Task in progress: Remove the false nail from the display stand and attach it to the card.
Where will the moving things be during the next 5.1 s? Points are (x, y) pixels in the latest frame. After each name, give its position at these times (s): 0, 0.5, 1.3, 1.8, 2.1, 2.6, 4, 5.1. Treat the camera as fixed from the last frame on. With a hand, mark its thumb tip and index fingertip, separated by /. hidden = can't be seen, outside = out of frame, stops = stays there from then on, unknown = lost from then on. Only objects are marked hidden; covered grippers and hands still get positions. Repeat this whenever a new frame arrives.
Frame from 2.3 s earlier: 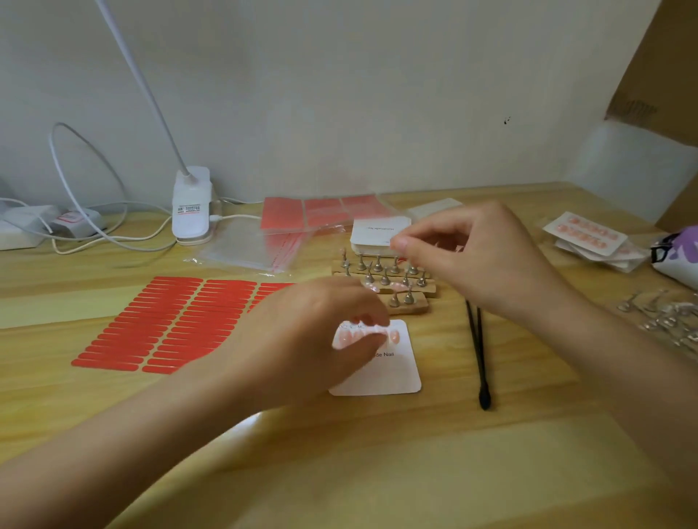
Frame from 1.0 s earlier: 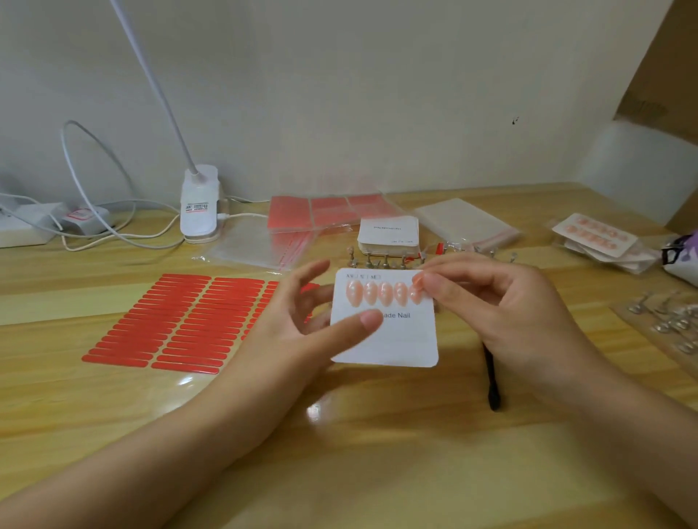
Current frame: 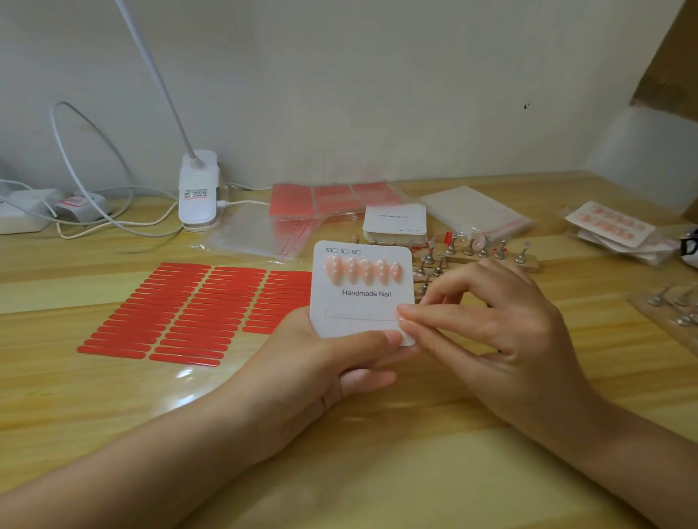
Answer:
white Handmade Nail card: (362, 292) (366, 292) (366, 295) (361, 293) (366, 295) (374, 299) (409, 356) (405, 358)
pink false nail: (399, 315) (407, 301) (398, 321) (397, 317) (401, 322) (407, 327) (438, 370) (438, 370)
left hand: (402, 346)/(418, 298) (406, 346)/(424, 296) (403, 351)/(421, 304) (407, 328)/(419, 300) (415, 334)/(427, 298) (416, 352)/(430, 312) (381, 364)/(385, 377) (421, 288)/(415, 256)
right hand: (405, 307)/(401, 301) (414, 300)/(406, 292) (401, 313)/(399, 311) (433, 299)/(394, 306) (404, 319)/(415, 325) (401, 326)/(412, 339) (427, 313)/(447, 332) (424, 271)/(418, 269)

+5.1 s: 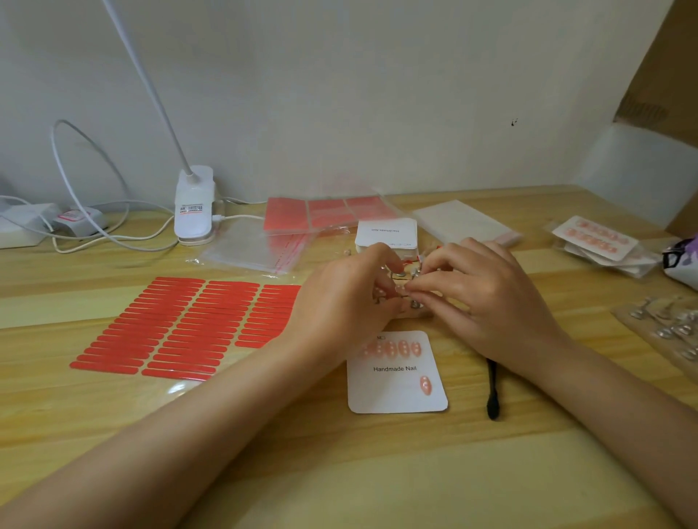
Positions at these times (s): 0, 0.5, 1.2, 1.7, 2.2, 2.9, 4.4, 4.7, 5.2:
pink false nail: (401, 289) (401, 290) (404, 274) (431, 248) (421, 339) (408, 380) (414, 388) stops
left hand: (411, 302)/(405, 271) (411, 301)/(405, 273) (406, 299)/(404, 268) (406, 294)/(415, 256) (387, 376)/(391, 374) (395, 400)/(403, 379) (391, 405)/(418, 391) (394, 400)/(414, 400) (394, 397)/(425, 386)
right hand: (413, 286)/(408, 284) (401, 292)/(403, 284) (399, 274)/(400, 275) (433, 243)/(427, 246) (412, 344)/(413, 339) (411, 381)/(411, 385) (438, 371)/(434, 394) (428, 383)/(446, 407) (428, 382)/(448, 404)

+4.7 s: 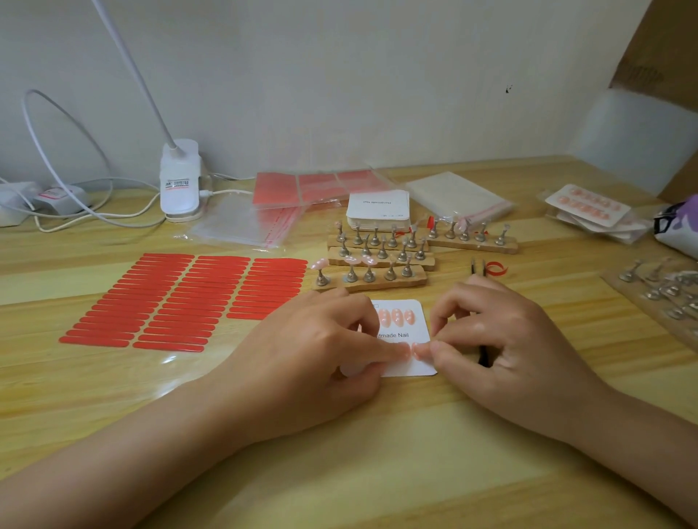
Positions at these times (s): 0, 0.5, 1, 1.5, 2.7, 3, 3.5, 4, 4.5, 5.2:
pink false nail: (370, 261) (370, 261) (370, 261) (370, 261) (371, 253) (384, 223) (399, 313) (386, 339) (388, 346) (391, 346)
left hand: (385, 363)/(405, 363) (385, 360)/(416, 349) (375, 276)/(367, 223) (377, 274)/(371, 237) (375, 275)/(371, 240) (374, 275)/(372, 237) (352, 295)/(361, 287) (359, 352)/(375, 343) (359, 355)/(377, 345) (361, 353)/(382, 343)
right hand: (419, 347)/(437, 369) (419, 345)/(439, 366) (422, 331)/(417, 349) (417, 320)/(412, 325) (371, 247)/(367, 248) (385, 216)/(381, 217) (401, 320)/(396, 322) (390, 336)/(391, 344) (390, 338)/(407, 348) (397, 341)/(388, 343)

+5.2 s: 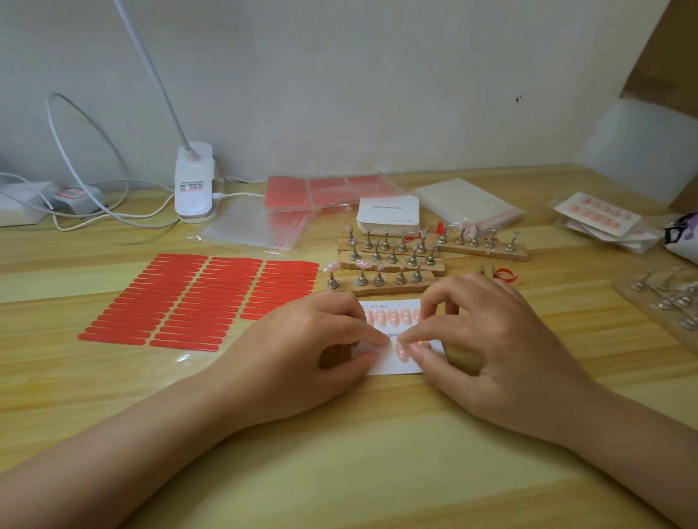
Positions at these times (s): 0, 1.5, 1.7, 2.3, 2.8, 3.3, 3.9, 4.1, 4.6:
pink false nail: (363, 264) (363, 264) (363, 264) (363, 264) (363, 264) (360, 262) (364, 252) (365, 246) (385, 211)
left hand: (372, 356)/(392, 346) (375, 278)/(367, 244) (372, 278)/(365, 245) stops
right hand: (409, 344)/(398, 347) (396, 362)/(389, 346) (394, 352)/(386, 342) (360, 266)/(358, 253) (357, 269)/(360, 261) (359, 262)/(359, 261) (360, 247)/(354, 255) (361, 241)/(353, 251) (386, 202)/(375, 212)

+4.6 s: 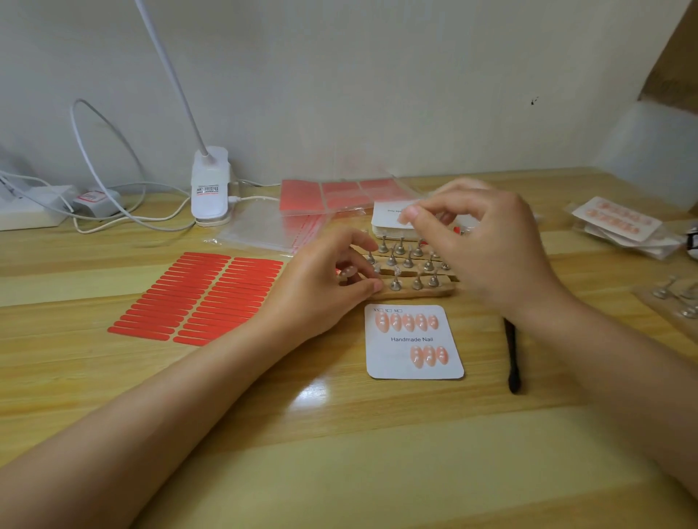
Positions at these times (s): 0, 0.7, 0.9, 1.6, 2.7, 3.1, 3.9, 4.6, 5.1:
pink false nail: (404, 216) (405, 327) (398, 342) (400, 353) stops
left hand: (386, 283)/(381, 248) (388, 354)/(390, 336) (389, 369)/(395, 345) (386, 370)/(394, 345) (387, 370)/(393, 345) (389, 371)/(395, 345) (354, 291)/(342, 262) (362, 279)/(362, 279) (363, 285)/(355, 285)
right hand: (406, 207)/(395, 217) (406, 334)/(405, 346) (403, 337)/(398, 347) (402, 353)/(401, 360) (408, 353)/(410, 370) (416, 346)/(402, 356) (408, 352)/(410, 362) (411, 348)/(400, 358) (369, 287)/(369, 280)

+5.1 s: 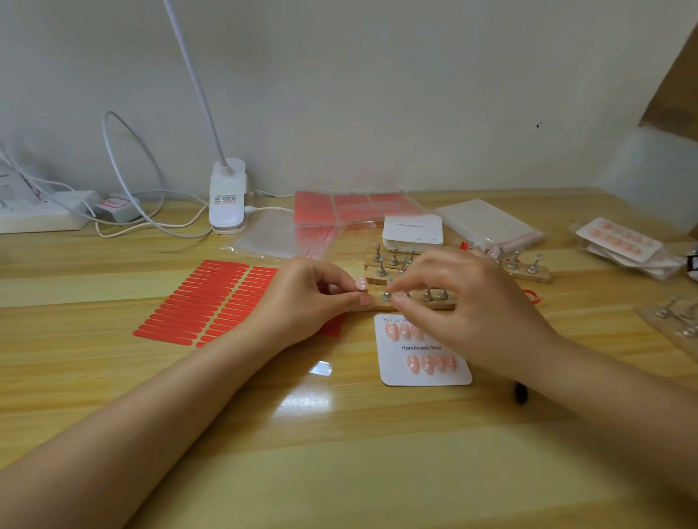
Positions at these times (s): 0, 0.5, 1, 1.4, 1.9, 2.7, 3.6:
pink false nail: (361, 284) (361, 284) (358, 286) (358, 286) (361, 277) (405, 343) (393, 359)
left hand: (376, 297)/(369, 296) (375, 299)/(370, 296) (353, 277)/(349, 298) (362, 307)/(364, 299) (370, 301)/(365, 299) (371, 295)/(380, 286) (393, 369)/(394, 357)
right hand: (384, 298)/(383, 292) (359, 291)/(356, 282) (353, 290)/(356, 287) (356, 288)/(356, 286) (356, 271)/(360, 283) (405, 350)/(398, 348) (403, 361)/(394, 360)

